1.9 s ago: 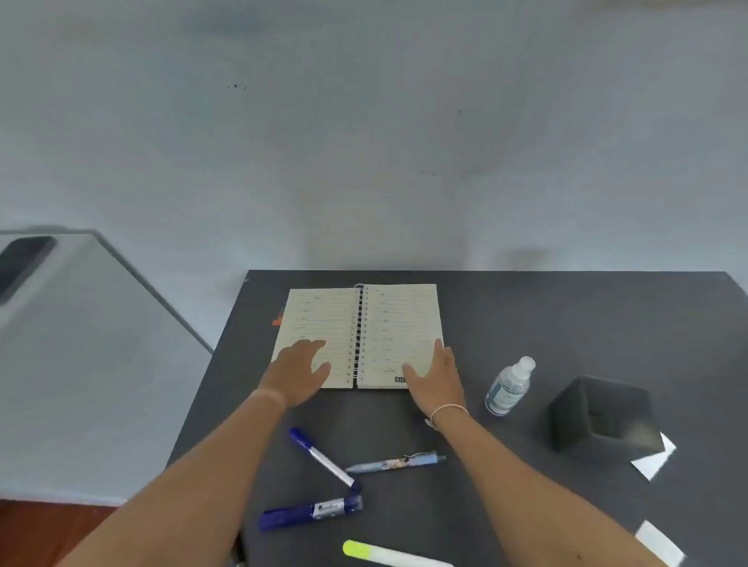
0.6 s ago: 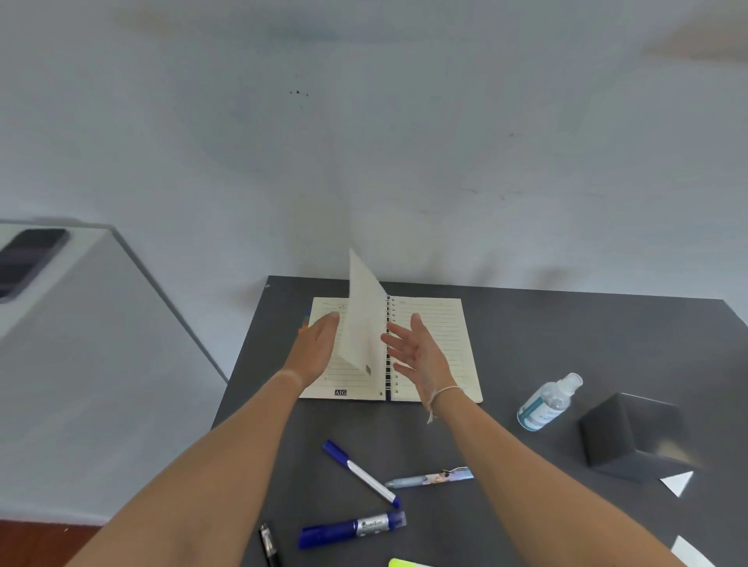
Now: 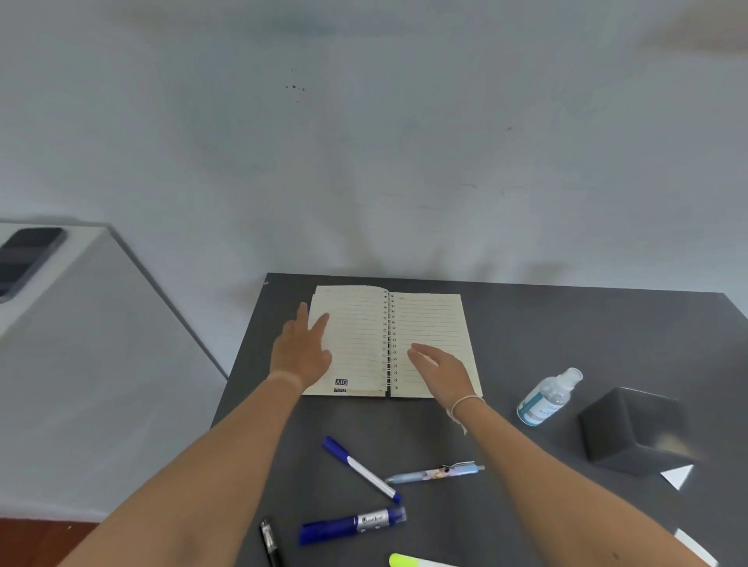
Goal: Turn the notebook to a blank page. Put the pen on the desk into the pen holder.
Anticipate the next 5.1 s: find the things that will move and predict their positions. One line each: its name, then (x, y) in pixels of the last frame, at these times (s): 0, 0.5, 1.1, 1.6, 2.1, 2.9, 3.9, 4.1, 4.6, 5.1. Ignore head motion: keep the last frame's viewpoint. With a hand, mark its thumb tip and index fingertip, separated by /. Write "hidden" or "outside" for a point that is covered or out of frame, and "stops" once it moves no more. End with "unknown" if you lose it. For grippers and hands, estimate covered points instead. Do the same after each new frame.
white pen with blue cap: (362, 469) (362, 469) (362, 469) (362, 469) (368, 475) (361, 506) (636, 278) (676, 300) (630, 331) (641, 411)
thick blue marker: (353, 525) (353, 525) (353, 525) (353, 525) (353, 525) (362, 523) (620, 312) (665, 337) (629, 367) (641, 419)
light blue patterned pen: (435, 474) (435, 474) (435, 474) (435, 474) (421, 472) (436, 549) (743, 323) outside (699, 399) (679, 412)
white highlighter with yellow cap: (421, 562) (421, 562) (421, 562) (421, 562) (421, 562) (434, 556) (721, 341) outside (703, 391) (643, 419)
left hand: (325, 347)/(323, 311) (347, 375)/(351, 351) (335, 397)/(335, 375) (336, 438)/(344, 411) (354, 475)/(358, 465) (358, 534)/(353, 515) (637, 306)/(654, 305) (699, 306)/(693, 332) (660, 338)/(661, 357) (664, 338)/(674, 362)
right hand: (409, 350)/(409, 344) (416, 372)/(421, 359) (434, 394)/(439, 378) (440, 444)/(443, 421) (441, 478)/(430, 466) outside/(450, 560) (721, 323)/(727, 340) outside (712, 364)/(719, 378) (722, 363)/(736, 383)

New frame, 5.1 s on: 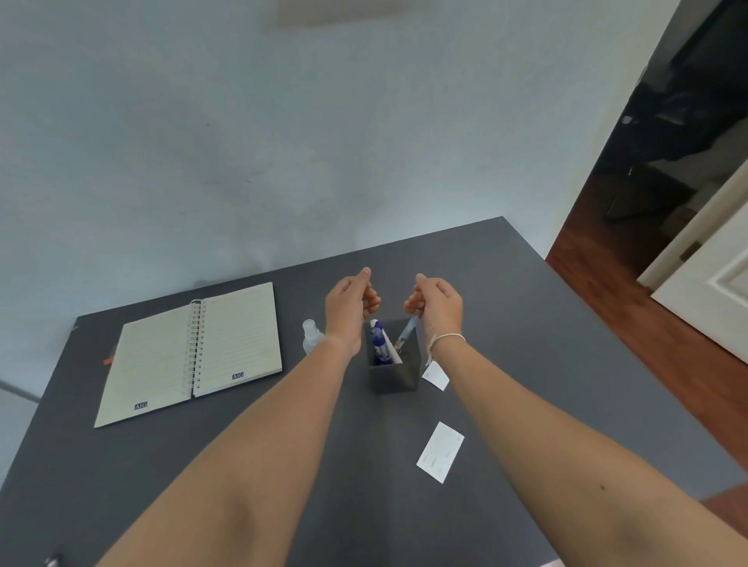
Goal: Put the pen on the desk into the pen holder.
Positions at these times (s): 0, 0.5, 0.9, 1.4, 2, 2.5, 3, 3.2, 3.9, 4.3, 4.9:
black and clear pen: (53, 561) (53, 561) (53, 561) (53, 561) (116, 559) (248, 315) (362, 269) (365, 283) (372, 347) (366, 352) (366, 352)
yellow and black pen: outside outside outside outside (226, 545) (342, 342) (422, 331) (418, 333) (398, 337) stops
left hand: (368, 273)/(372, 291) (312, 268)/(323, 280) (160, 368)/(172, 377) outside outside (244, 352)/(251, 356) (367, 296)/(368, 287) (370, 310)/(370, 303) (374, 336)/(372, 327) (359, 344)/(357, 331) (351, 387)/(350, 380)
right hand: (419, 280)/(417, 293) (382, 261)/(380, 277) (253, 355)/(247, 377) outside (223, 564)/(225, 563) (346, 353)/(347, 355) (432, 328)/(424, 333) (430, 327)/(421, 334) (418, 319)/(401, 319) (415, 317)/(397, 320) (436, 371)/(417, 369)

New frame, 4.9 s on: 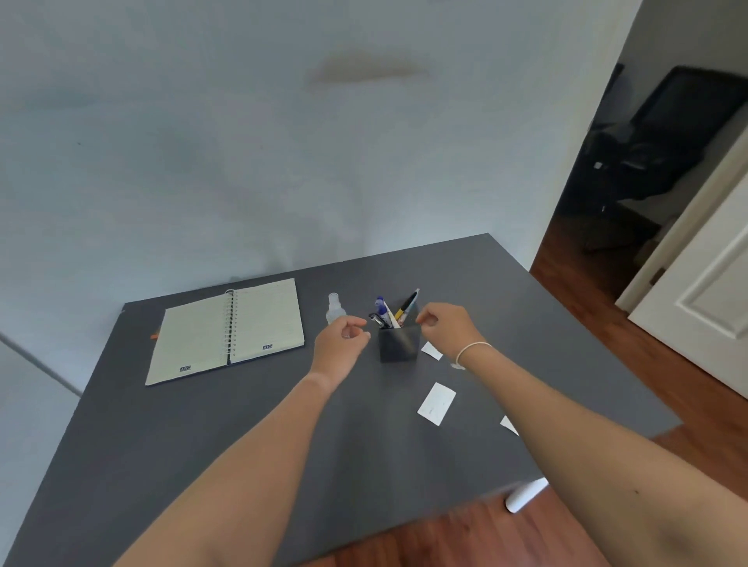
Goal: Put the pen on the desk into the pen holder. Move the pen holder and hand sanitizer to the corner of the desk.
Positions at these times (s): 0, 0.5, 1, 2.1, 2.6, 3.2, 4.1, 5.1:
black square pen holder: (399, 337) (399, 337) (397, 327) (397, 244) stops
left hand: (368, 334)/(369, 326) (375, 356)/(368, 339) (393, 340)/(391, 325) (398, 254)/(393, 246) (393, 251)/(385, 239) (394, 253)/(375, 241) (393, 296)/(376, 287) (330, 381)/(324, 362)
right hand: (433, 324)/(418, 325) (430, 352)/(429, 336) (409, 341)/(414, 309) (411, 252)/(409, 232) (405, 249)/(404, 230) (407, 248)/(411, 229) (413, 293)/(410, 274) (336, 325)/(342, 305)

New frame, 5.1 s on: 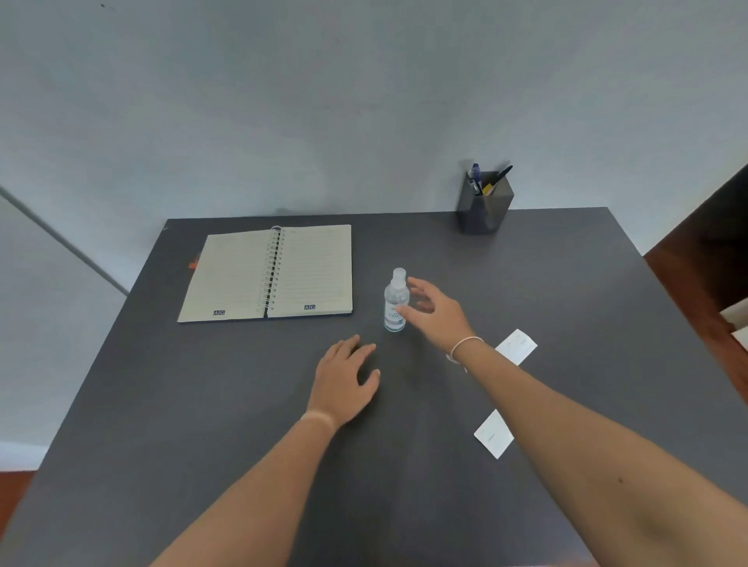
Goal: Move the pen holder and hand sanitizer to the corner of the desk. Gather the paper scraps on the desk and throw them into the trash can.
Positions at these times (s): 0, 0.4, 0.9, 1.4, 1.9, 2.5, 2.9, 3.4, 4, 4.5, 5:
hand sanitizer bottle: (396, 302) (394, 300) (442, 281) (546, 232) (545, 207) (530, 195) stops
white paper scrap: (514, 348) (514, 348) (514, 348) (514, 348) (514, 348) (514, 348) (514, 348) (514, 348) (511, 359) (526, 388) (546, 391)
white paper scrap: (496, 434) (496, 434) (496, 434) (496, 434) (496, 434) (496, 434) (496, 434) (496, 434) (490, 426) (490, 421) (489, 416)
left hand: (376, 369)/(372, 343) (371, 376)/(369, 345) (395, 351)/(396, 331) (486, 305)/(485, 286) (509, 276)/(501, 267) (505, 278)/(501, 266) (509, 276)/(502, 265) (502, 325)/(497, 311) (521, 425)/(499, 376) (499, 447)/(489, 411) (487, 439)/(488, 421)
right hand: (397, 307)/(408, 280) (388, 299)/(392, 285) (441, 269)/(446, 264) (551, 217)/(555, 216) (546, 195)/(548, 193) (530, 186)/(534, 180) (537, 189)/(544, 179) (547, 279)/(548, 266) (528, 364)/(516, 336) (546, 395)/(536, 368) (565, 404)/(561, 394)

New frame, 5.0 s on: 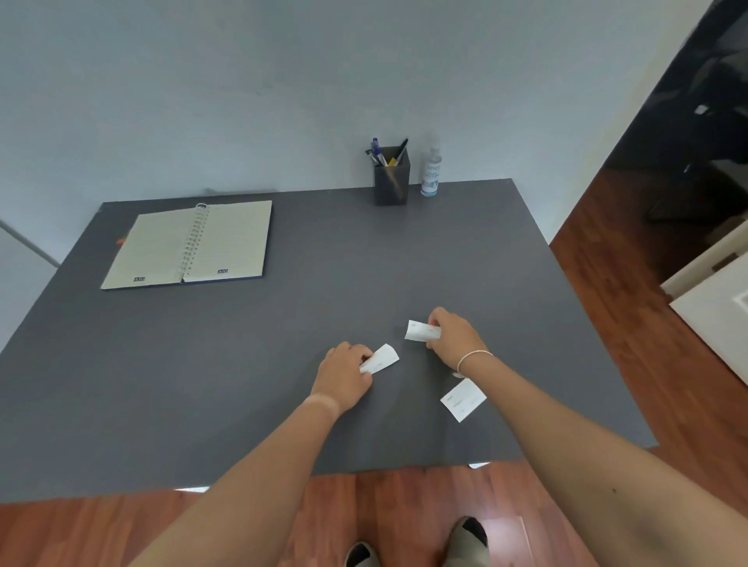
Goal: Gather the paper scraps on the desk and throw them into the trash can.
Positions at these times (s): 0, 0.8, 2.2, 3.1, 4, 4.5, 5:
white paper scrap: (423, 332) (451, 333) (414, 326) (413, 360) (415, 362) (431, 356) (422, 349)
white paper scrap: (379, 359) (391, 355) (408, 324) (406, 358) (408, 360) (425, 353) (417, 347)
white paper scrap: (463, 399) (463, 399) (463, 399) (461, 394) (445, 362) (428, 355) (420, 348)
left hand: (363, 372)/(370, 359) (392, 370)/(388, 357) (395, 328)/(400, 308) (393, 363)/(401, 348) (396, 366)/(405, 351) (413, 354)/(419, 340) (407, 345)/(413, 331)
right hand: (435, 341)/(432, 332) (465, 339)/(463, 341) (432, 324)/(416, 299) (476, 396)/(463, 370) (457, 364)/(457, 359) (443, 361)/(443, 345) (434, 356)/(433, 336)

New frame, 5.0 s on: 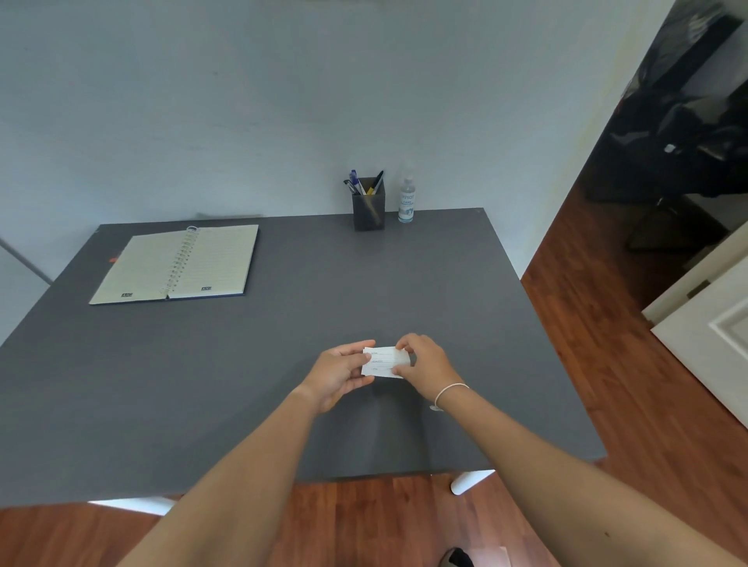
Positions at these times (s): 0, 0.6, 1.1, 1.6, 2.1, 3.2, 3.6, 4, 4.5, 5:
white paper scrap: (386, 361) (368, 346) (447, 306) (540, 252) (560, 239) (519, 275) (510, 286) (514, 282) (520, 277) hidden
white paper scrap: (386, 361) (368, 346) (447, 306) (540, 252) (560, 239) (519, 275) (510, 286) (514, 282) (520, 277) hidden
white paper scrap: (386, 361) (373, 347) (440, 312) (524, 261) (546, 248) (517, 280) (509, 289) (513, 284) (520, 277) hidden
left hand: (370, 357)/(377, 344) (358, 347)/(368, 334) (415, 315)/(423, 305) (485, 277)/(483, 268) (502, 268)/(500, 261) (512, 274)/(504, 258) (511, 276)/(504, 257) (511, 276)/(503, 257) (512, 274)/(504, 258) (490, 258)/(482, 242)
right hand: (396, 368)/(397, 350) (398, 357)/(386, 335) (452, 330)/(440, 309) (513, 278)/(500, 262) (529, 271)/(519, 260) (516, 303)/(511, 298) (509, 313)/(503, 309) (503, 309)/(504, 308) (515, 288)/(512, 285) (515, 232)/(513, 227)

